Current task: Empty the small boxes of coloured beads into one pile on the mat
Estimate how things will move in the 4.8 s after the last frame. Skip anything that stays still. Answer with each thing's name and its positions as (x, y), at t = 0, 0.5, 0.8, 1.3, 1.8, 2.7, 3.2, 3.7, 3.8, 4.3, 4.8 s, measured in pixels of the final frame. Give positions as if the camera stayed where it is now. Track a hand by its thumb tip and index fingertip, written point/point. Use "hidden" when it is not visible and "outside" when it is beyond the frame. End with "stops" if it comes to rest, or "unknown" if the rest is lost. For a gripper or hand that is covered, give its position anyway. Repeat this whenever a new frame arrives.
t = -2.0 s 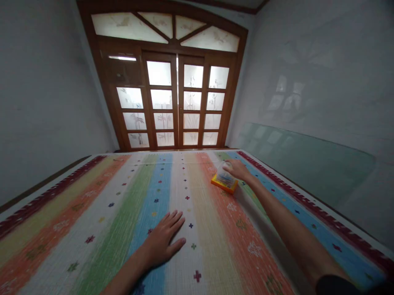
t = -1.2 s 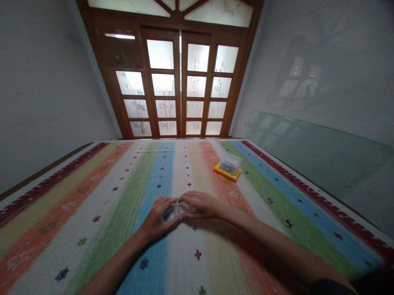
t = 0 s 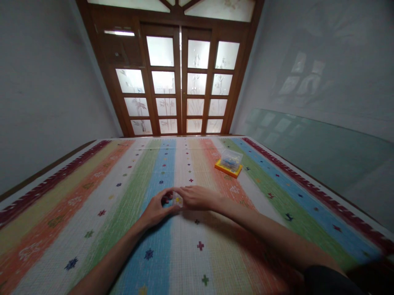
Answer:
small clear plastic box: (174, 199) (176, 197) (160, 185) (141, 180) (140, 183) (95, 194) (84, 205) (87, 202) (84, 206) stops
clear plastic box: (231, 157) (231, 157) (231, 157) (231, 157) (231, 157) (231, 157) (229, 155) (210, 170) (198, 186) (174, 215) (171, 213)
bright yellow beads: (178, 200) (180, 199) (163, 191) (138, 181) (141, 185) stops
left hand: (178, 208)/(177, 192) (174, 205)/(174, 186) (157, 193)/(158, 179) (132, 188)/(139, 181) (127, 195)/(136, 189) (101, 199)/(71, 189) (92, 209)/(78, 209) (107, 201)/(93, 195) (127, 205)/(116, 194) (180, 224)/(177, 205) (176, 221)/(176, 203)
right hand: (177, 205)/(170, 192) (181, 177)/(180, 173) (184, 180)/(184, 176) (195, 190)/(193, 188) (195, 191)/(193, 188) (213, 171)/(209, 169) (230, 159)/(231, 152) (211, 176)/(209, 163) (200, 192)/(197, 177) (180, 223)/(178, 210) (179, 215)/(176, 210)

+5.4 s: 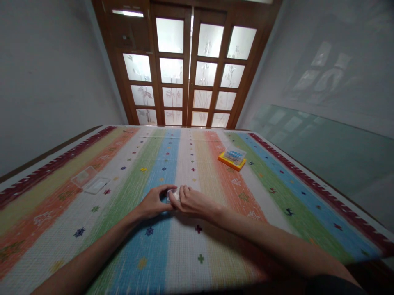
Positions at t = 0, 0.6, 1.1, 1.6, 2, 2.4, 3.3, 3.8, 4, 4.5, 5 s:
clear plastic box: (174, 196) (174, 195) (176, 194) (145, 179) (123, 164) (131, 162) (143, 157) (128, 156) (122, 155) (107, 160) (107, 160)
pale yellow beads: hidden hidden (184, 192) (151, 181) (129, 167) (132, 165) (141, 170) stops
left hand: (174, 207)/(178, 189) (174, 209)/(178, 190) (173, 202)/(170, 172) (140, 187)/(140, 165) (120, 172)/(111, 153) (127, 172)/(129, 156) (126, 170)/(132, 161) unknown
right hand: (178, 200)/(172, 194) (177, 202)/(168, 194) (184, 167)/(181, 164) (183, 173)/(182, 176) (184, 181)/(182, 184) (184, 183)/(181, 185) (184, 185)/(181, 187) (184, 187)/(182, 188) (190, 180)/(188, 181) (229, 153)/(230, 146) (229, 153)/(230, 147)

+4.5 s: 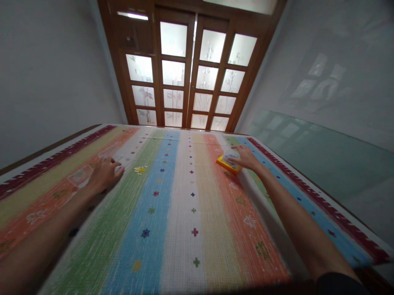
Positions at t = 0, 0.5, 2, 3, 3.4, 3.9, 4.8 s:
clear plastic box: (232, 157) (230, 157) (173, 202) (178, 198) (171, 197) (127, 164) (116, 161)
blue beads: (232, 157) (231, 157) (176, 203) (178, 198) (172, 199) (128, 165) (121, 162)
left hand: (124, 168)/(122, 169) (116, 172)/(116, 175) (142, 194)/(141, 174) (171, 204)/(171, 177) (163, 205)/(166, 176) (125, 171)/(115, 152) (117, 168)/(102, 150)
right hand: (228, 157)/(229, 150) (227, 157)/(229, 150) (178, 214)/(174, 201) (185, 179)/(181, 175) (180, 168)/(181, 169) (169, 178)/(166, 172) (136, 156)/(129, 163)

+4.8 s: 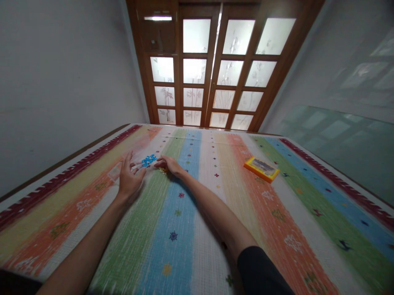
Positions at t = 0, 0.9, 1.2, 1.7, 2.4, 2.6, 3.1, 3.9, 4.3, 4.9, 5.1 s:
clear plastic box: (147, 160) (161, 161) (163, 163) (163, 160) (170, 153) (171, 152) (168, 152) (162, 155) stops
blue beads: (148, 161) (160, 170) (164, 171) stops
left hand: (146, 166)/(134, 149) (152, 173)/(157, 161) (152, 174)/(160, 165) (150, 171)/(157, 164) (170, 154)/(168, 154) (169, 159)/(167, 160) (170, 159)/(174, 157) (161, 159)/(165, 156) (166, 165)/(167, 159) (174, 170)/(173, 169) (172, 170)/(172, 170)
right hand: (162, 155)/(156, 161) (198, 154)/(193, 164) (222, 167)/(216, 176) (234, 174)/(227, 181) (234, 176)/(225, 184) (235, 176)/(225, 185) (234, 177)/(226, 186) (234, 177)/(225, 186) (234, 177)/(225, 186) (260, 164)/(259, 163) (257, 168)/(259, 160)

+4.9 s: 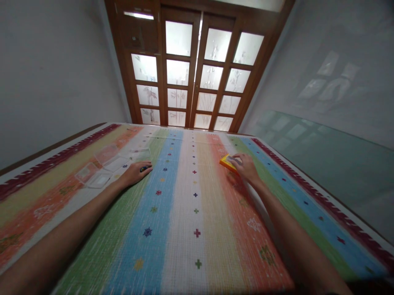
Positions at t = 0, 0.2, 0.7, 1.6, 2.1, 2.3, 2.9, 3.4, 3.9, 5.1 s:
flat clear plastic box: (234, 161) (234, 161) (228, 162) (182, 192) (182, 191) (182, 193) (179, 190) (157, 179) (132, 159) (138, 159)
dark brown beads: hidden hidden (228, 162) (183, 191) (182, 190) (182, 190) (180, 192) (158, 183) (130, 163) (137, 171)
left hand: (152, 169)/(152, 168) (150, 169)/(151, 170) (152, 170)/(154, 165) (179, 205)/(184, 182) (178, 202)/(184, 182) (182, 206)/(185, 182) (174, 202)/(172, 171) (150, 188)/(152, 166) (128, 169)/(128, 153) (125, 170)/(135, 162)
right hand: (231, 160)/(231, 159) (230, 164)/(232, 157) (224, 165)/(225, 158) (184, 201)/(178, 194) (184, 198)/(178, 193) (184, 199)/(180, 188) (185, 169)/(185, 172) (180, 170)/(180, 170) (182, 179)/(181, 180) (183, 182)/(181, 185)

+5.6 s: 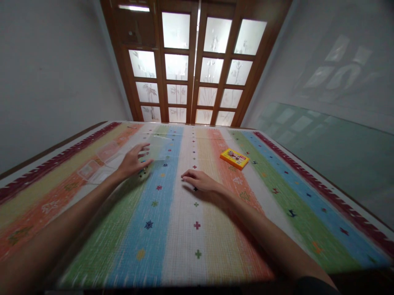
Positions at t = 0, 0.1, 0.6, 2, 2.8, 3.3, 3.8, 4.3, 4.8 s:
flat clear plastic box: (151, 147) (164, 154) (163, 146) (163, 146) (163, 146) (163, 146) (163, 146) (163, 146) hidden
yellow hinged box: (234, 159) (234, 159) (234, 159) (206, 172) (179, 184) (177, 182) (184, 185) (185, 186) (157, 172)
left hand: (153, 160)/(151, 146) (161, 160)/(160, 150) (163, 157)/(164, 162) (146, 174)/(140, 161) (151, 164)/(151, 163) (175, 196)/(176, 176) (176, 195)/(174, 170) (169, 208)/(178, 172) (146, 193)/(147, 159)
right hand: (183, 180)/(181, 181) (184, 181)/(181, 182) (216, 165)/(213, 165) (206, 182)/(206, 171) (180, 195)/(182, 181) (177, 193)/(177, 179) (190, 164)/(188, 170) (197, 153)/(196, 157) (199, 154)/(195, 158)

